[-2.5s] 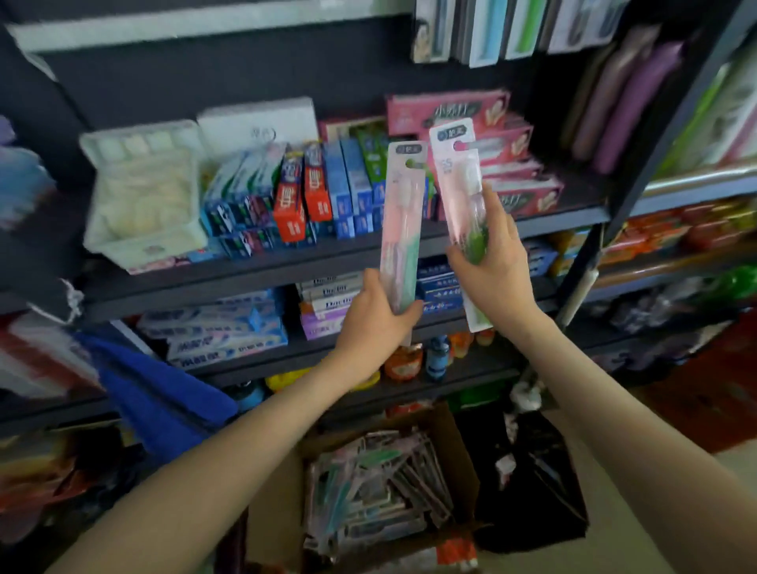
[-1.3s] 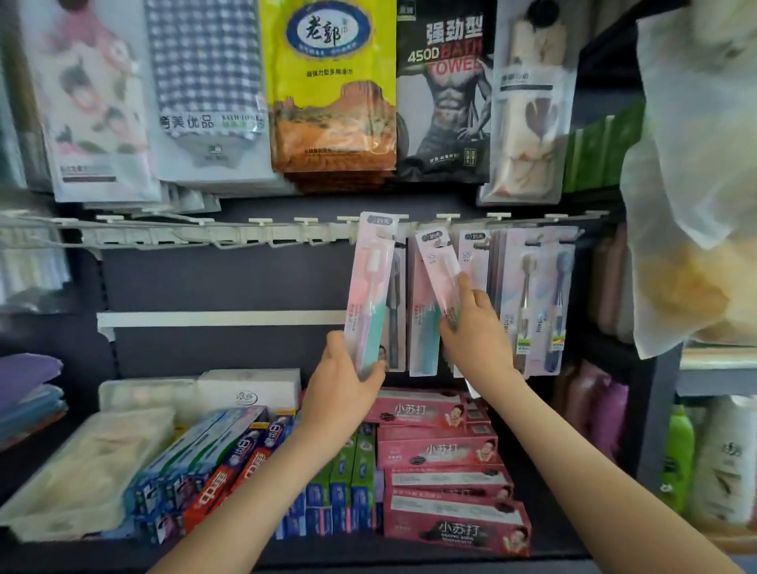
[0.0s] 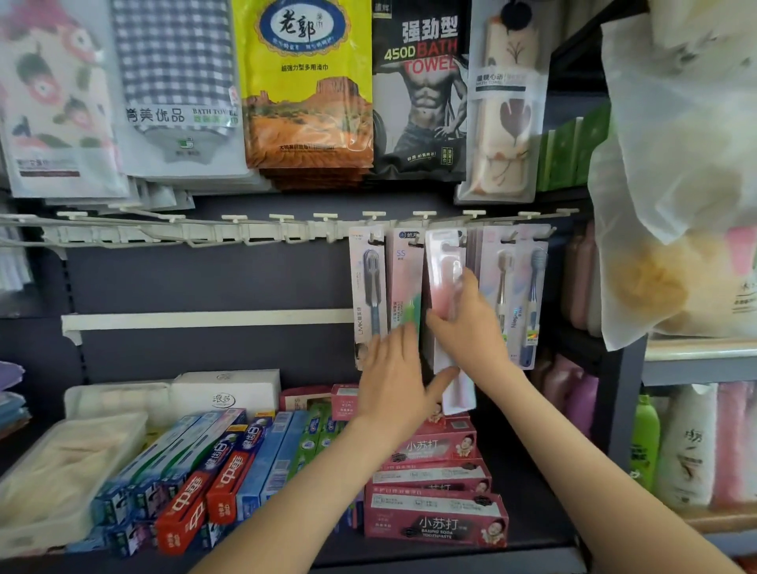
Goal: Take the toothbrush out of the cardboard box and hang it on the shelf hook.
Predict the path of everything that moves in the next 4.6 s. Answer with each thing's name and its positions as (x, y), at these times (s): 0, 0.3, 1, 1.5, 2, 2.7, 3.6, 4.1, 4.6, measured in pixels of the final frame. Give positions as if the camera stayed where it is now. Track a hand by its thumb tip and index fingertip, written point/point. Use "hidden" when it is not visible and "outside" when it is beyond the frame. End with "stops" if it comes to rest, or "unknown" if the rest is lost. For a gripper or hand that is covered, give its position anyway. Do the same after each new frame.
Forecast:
pink and teal toothbrush pack: (450, 314) (467, 305) (447, 295) hidden hidden hidden hidden hidden hidden
left hand: (458, 361)/(414, 318) (423, 336)/(393, 279) (389, 386)/(379, 318) outside outside outside outside outside outside
right hand: (430, 309)/(462, 265) (453, 296)/(475, 259) (435, 345)/(462, 303) outside outside outside outside outside outside

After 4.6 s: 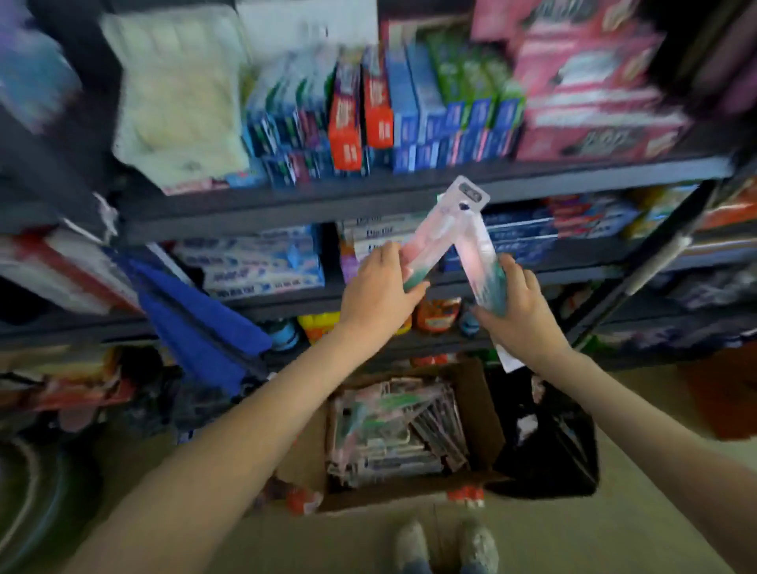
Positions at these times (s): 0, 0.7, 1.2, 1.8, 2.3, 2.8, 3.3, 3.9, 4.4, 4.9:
pink and teal toothbrush pack: (429, 243) outside outside outside outside outside outside outside outside hidden
blue toothbrush in pink pack: (486, 282) outside outside outside hidden hidden hidden hidden hidden hidden
left hand: (427, 278)/(401, 252) outside outside outside outside outside outside outside (451, 209)/(433, 154) (352, 428)/(344, 406)
right hand: (478, 318)/(504, 265) outside outside outside outside outside outside outside (458, 193)/(471, 133) (412, 404)/(407, 367)

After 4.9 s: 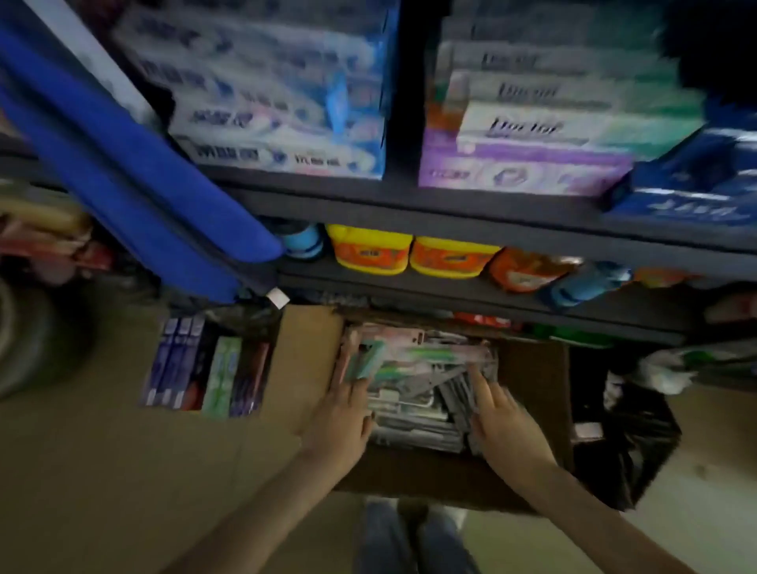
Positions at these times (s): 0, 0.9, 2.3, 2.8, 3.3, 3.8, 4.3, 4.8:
blue toothbrush in pink pack: (367, 365) (367, 368) (437, 392) (456, 386) (472, 386) (740, 283) hidden hidden
pink and teal toothbrush pack: (390, 336) (390, 336) (390, 336) (393, 345) (411, 374) (596, 228) hidden hidden
left hand: (372, 405)/(366, 368) (364, 399)/(362, 372) (399, 366)/(388, 339) (391, 355)/(411, 329) (422, 383)/(433, 352) (624, 271)/(608, 158) unknown
right hand: (470, 403)/(480, 347) (423, 406)/(425, 372) (441, 412)/(449, 391) (456, 413)/(472, 396) (474, 418)/(492, 400) (659, 351)/(748, 296) unknown

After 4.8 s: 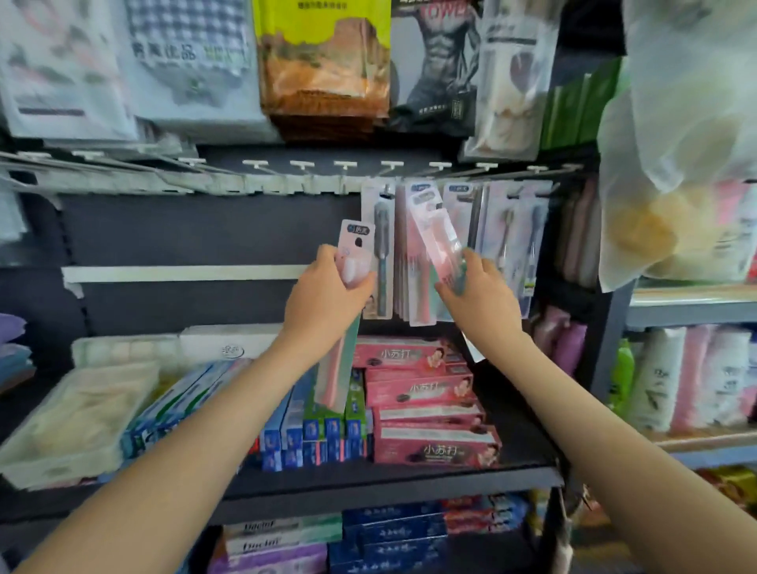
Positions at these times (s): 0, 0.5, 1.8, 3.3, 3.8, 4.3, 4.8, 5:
blue toothbrush in pink pack: (446, 260) (469, 255) (479, 199) hidden hidden hidden hidden hidden
pink and teal toothbrush pack: (343, 314) (365, 300) (465, 264) (469, 253) (463, 253) hidden hidden hidden
left hand: (373, 270)/(344, 258) (389, 251)/(356, 244) (443, 220)/(413, 221) (418, 271)/(409, 213) (425, 359)/(410, 308) outside outside outside
right hand: (439, 280)/(464, 249) (456, 253)/(480, 246) (452, 277)/(478, 236) (445, 265)/(485, 218) (443, 346)/(457, 297) outside outside outside

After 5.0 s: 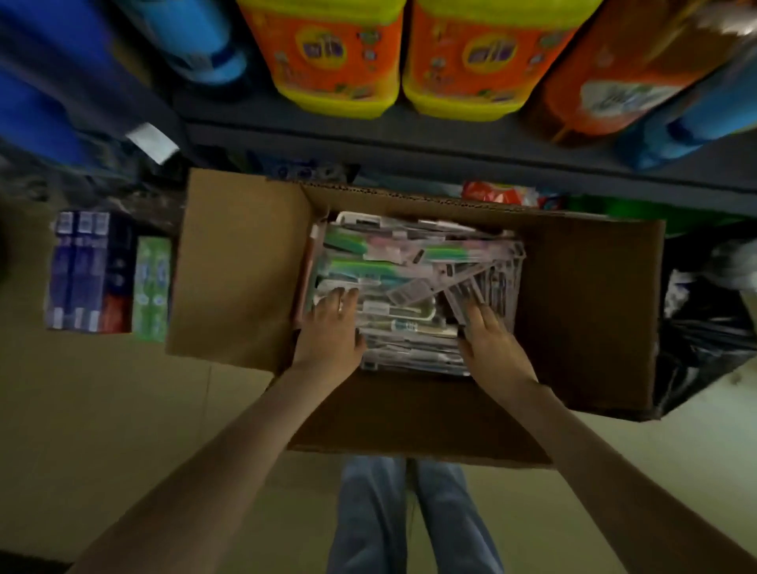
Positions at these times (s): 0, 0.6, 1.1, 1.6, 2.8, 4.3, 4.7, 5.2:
green toothbrush in pink pack: (369, 246) (369, 256) (384, 280) (380, 275) (366, 289) hidden hidden hidden
green toothbrush in pink pack: (459, 252) (459, 252) (459, 252) (445, 268) (432, 296) hidden hidden hidden
left hand: (366, 326)/(355, 280) (357, 299)/(347, 252) (375, 294)/(376, 262) (373, 295)/(351, 278) (372, 304)/(345, 292) unknown
right hand: (459, 332)/(461, 290) (405, 276)/(409, 254) (428, 304)/(427, 257) (442, 294)/(450, 246) (431, 317)/(416, 292) unknown

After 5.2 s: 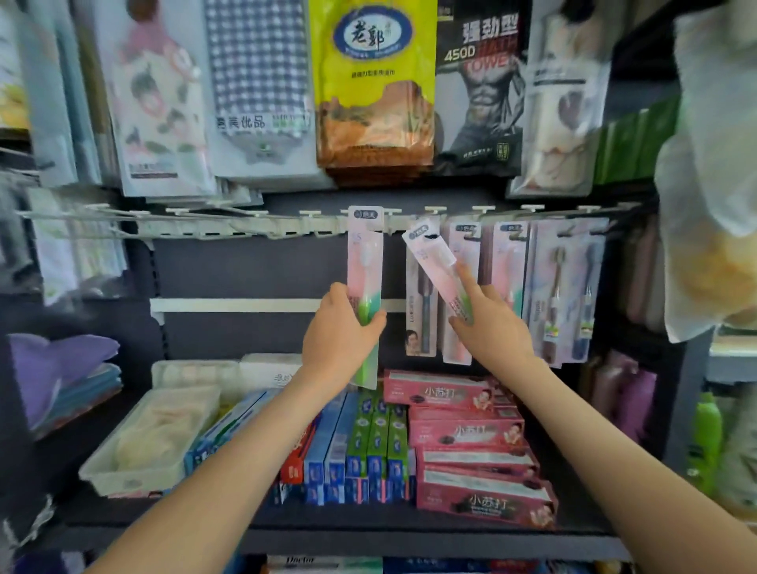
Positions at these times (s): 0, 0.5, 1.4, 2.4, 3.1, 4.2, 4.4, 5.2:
green toothbrush in pink pack: (364, 296) (361, 292) (381, 304) (468, 293) (475, 297) (459, 341) hidden hidden
green toothbrush in pink pack: (447, 284) (475, 277) (467, 295) (452, 259) (452, 259) hidden hidden hidden
left hand: (381, 306)/(352, 299) (378, 303)/(352, 296) (398, 313)/(369, 305) (456, 356)/(441, 313) (435, 302)/(425, 243) outside/(387, 520) outside outside
right hand: (457, 315)/(463, 256) (470, 307)/(487, 262) (447, 305)/(485, 265) (448, 281)/(477, 266) (458, 268)/(483, 260) (392, 550)/(405, 494) outside outside

